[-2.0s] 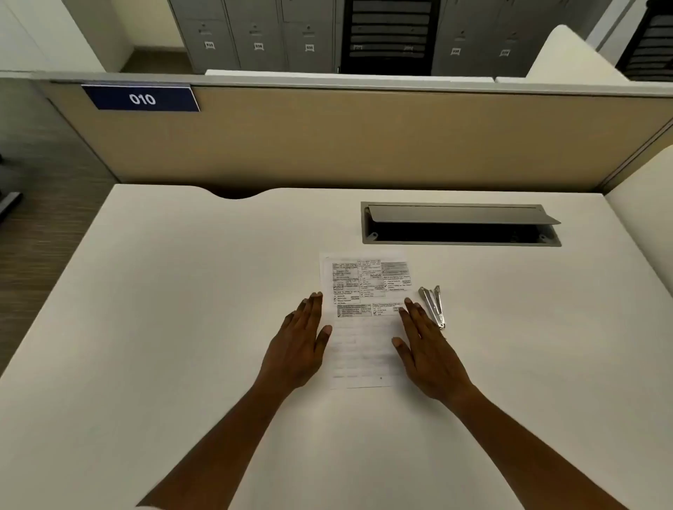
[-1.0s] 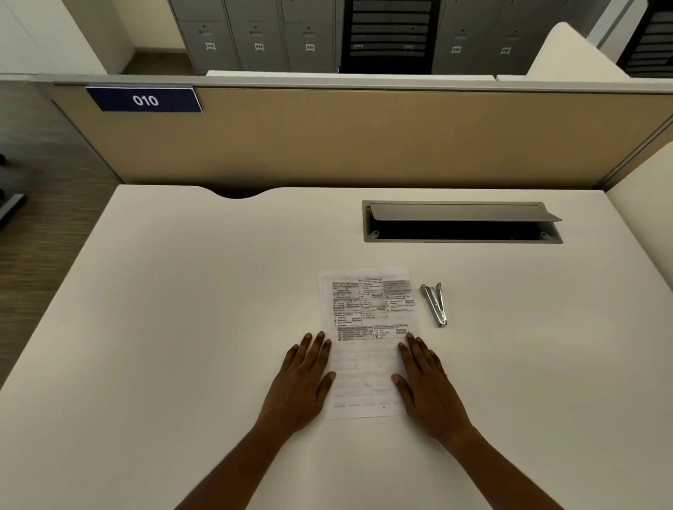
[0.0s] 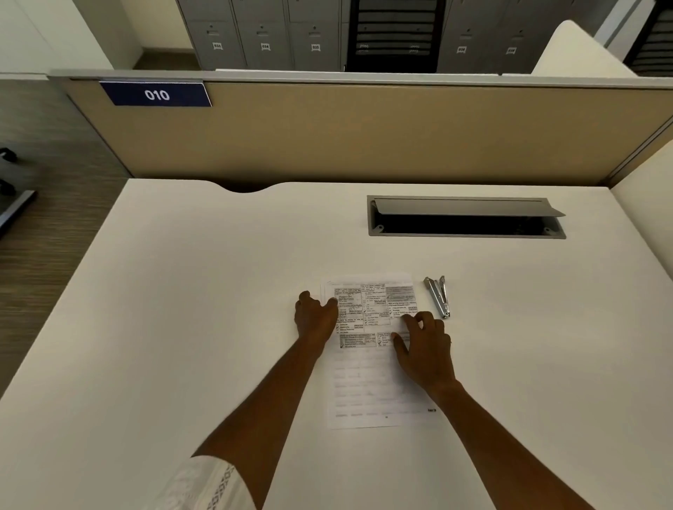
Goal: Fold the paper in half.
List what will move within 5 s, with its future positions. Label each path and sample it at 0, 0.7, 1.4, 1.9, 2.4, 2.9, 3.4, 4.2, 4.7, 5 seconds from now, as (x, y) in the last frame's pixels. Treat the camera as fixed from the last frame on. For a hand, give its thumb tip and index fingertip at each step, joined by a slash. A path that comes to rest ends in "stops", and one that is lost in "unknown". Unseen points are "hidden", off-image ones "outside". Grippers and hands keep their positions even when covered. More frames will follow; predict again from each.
printed white paper sheets: (374, 348) (377, 348) (378, 345) (377, 338) (375, 350) (375, 354) (380, 354) (362, 331) (385, 340) (400, 331)
left hand: (334, 299)/(307, 292) (340, 285)/(339, 299) (345, 282)/(352, 285) (329, 275)/(335, 271) (328, 274)/(330, 271) (325, 276)/(327, 273) (324, 276)/(329, 272) (356, 303)/(353, 289) (354, 300)/(386, 288) (328, 283)/(316, 262)
right hand: (395, 337)/(404, 322) (398, 341)/(409, 322) (422, 290)/(419, 290) (422, 299)/(417, 291) (422, 310)/(418, 298) (424, 311)/(420, 297) (430, 313)/(426, 299) (375, 335)/(390, 287) (401, 323)/(398, 283) (446, 296)/(419, 278)

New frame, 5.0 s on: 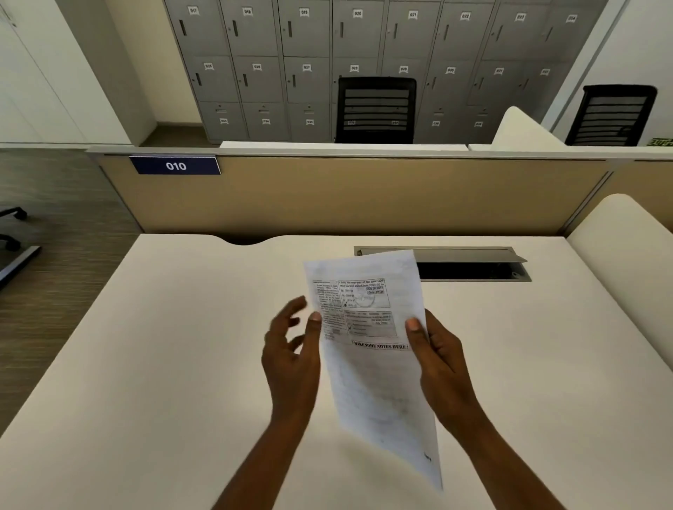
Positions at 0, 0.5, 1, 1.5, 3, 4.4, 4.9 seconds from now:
printed white paper sheets: (375, 352) (367, 360) (355, 335) (357, 348) (352, 347) (330, 380) (326, 373)
left hand: (316, 315)/(306, 298) (320, 324)/(323, 311) (312, 322)/(317, 312) (314, 329)/(317, 317) (306, 326)/(310, 316) (322, 329)/(328, 320) (368, 378)/(356, 347)
right hand: (411, 322)/(389, 308) (424, 318)/(404, 307) (428, 281)/(419, 279) (428, 279)/(419, 276) (412, 336)/(402, 326) (364, 401)/(369, 412) (365, 398)/(374, 407)

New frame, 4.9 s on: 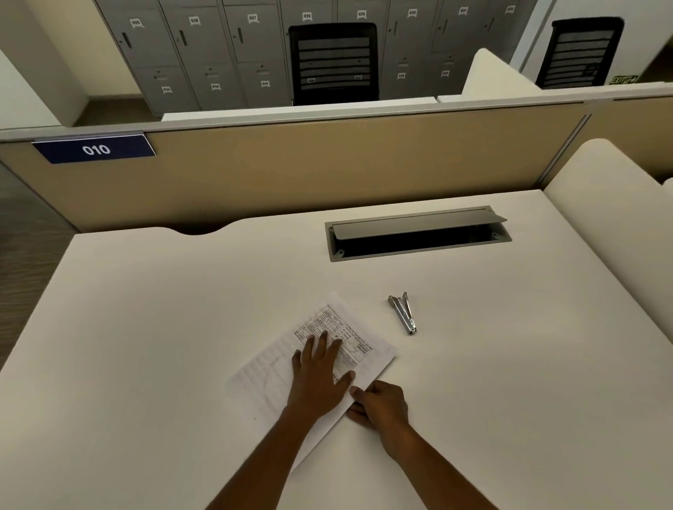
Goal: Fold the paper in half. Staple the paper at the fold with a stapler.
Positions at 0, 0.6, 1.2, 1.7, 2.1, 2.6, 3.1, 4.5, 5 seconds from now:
small metal stapler: (404, 313) (404, 313) (403, 311) (402, 313) (384, 309) (381, 317) (386, 323) (387, 335) (416, 356)
left hand: (352, 368)/(337, 335) (340, 372)/(328, 339) (354, 363)/(337, 326) (354, 363)/(337, 326) (371, 336)/(367, 297) (370, 324)/(377, 305) (378, 330)/(379, 308) (365, 320)/(368, 321) (354, 358)/(353, 351)
right hand: (351, 390)/(361, 400) (381, 366)/(385, 370) (402, 327)/(414, 322) (407, 329)/(413, 338) (385, 321)/(391, 316) (380, 325)/(385, 313) (383, 327)/(383, 312) (390, 344)/(382, 326) (419, 362)/(414, 356)

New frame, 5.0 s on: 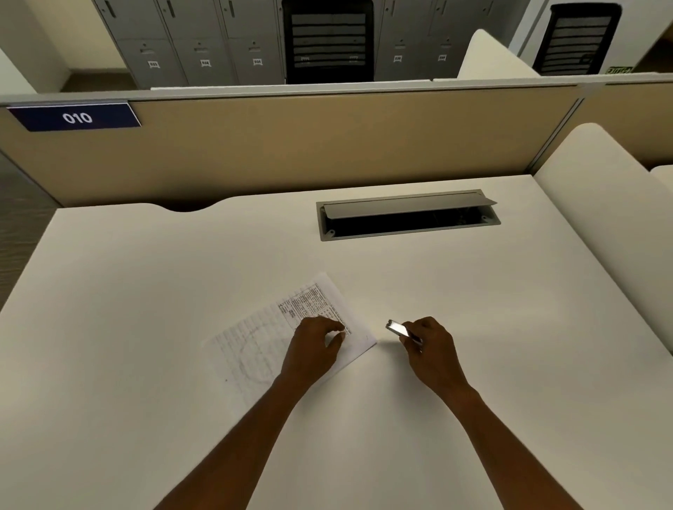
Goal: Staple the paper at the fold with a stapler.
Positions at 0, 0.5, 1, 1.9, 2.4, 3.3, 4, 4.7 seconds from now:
small metal stapler: (403, 332) (387, 341) (385, 341) (378, 342) (374, 344) stops
left hand: (342, 333)/(341, 327) (362, 332)/(362, 330) (369, 330)/(363, 330) (360, 344)/(363, 324) stops
right hand: (405, 337)/(400, 332) (396, 346)/(386, 336) (396, 346)/(388, 339) (391, 345)/(380, 340) (379, 344)/(370, 343) stops

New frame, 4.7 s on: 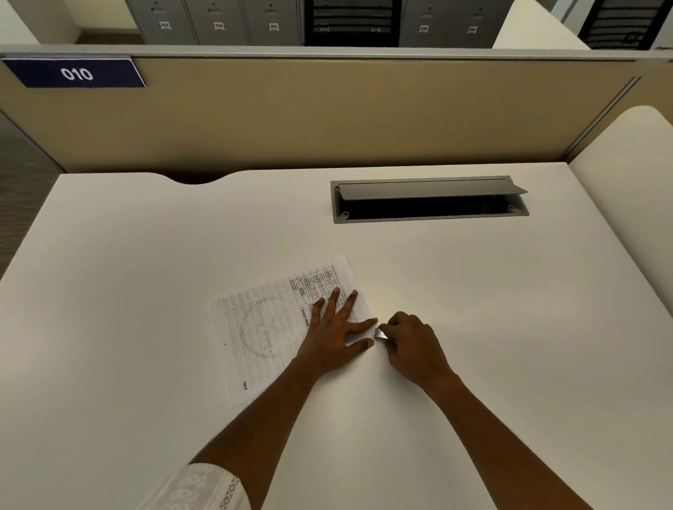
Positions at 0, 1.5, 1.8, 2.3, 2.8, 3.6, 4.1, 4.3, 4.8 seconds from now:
small metal stapler: (383, 335) (384, 334) (383, 335) (389, 333) (396, 324) (388, 331) (390, 332) (389, 336) (383, 334)
right hand: (390, 338)/(380, 338) (392, 337)/(381, 334) (386, 335)/(378, 333) (384, 334)/(380, 325) (386, 322)/(385, 320) (377, 332)/(376, 324) (382, 331)/(380, 325) (390, 339)/(380, 331) (392, 339)/(382, 332)

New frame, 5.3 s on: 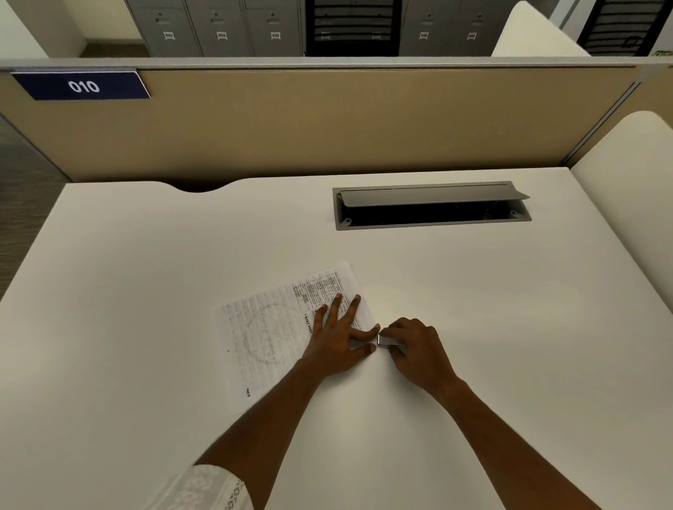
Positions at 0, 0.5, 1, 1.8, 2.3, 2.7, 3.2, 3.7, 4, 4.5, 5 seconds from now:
right hand: (394, 346)/(379, 339) (401, 348)/(385, 343) (394, 347)/(381, 342) (393, 349)/(383, 341) (396, 347)/(385, 341) (395, 349)/(382, 341) (393, 347)/(385, 339) (392, 344)/(383, 336) (387, 341)/(379, 334) (381, 338)/(381, 333) (388, 335)/(389, 328)

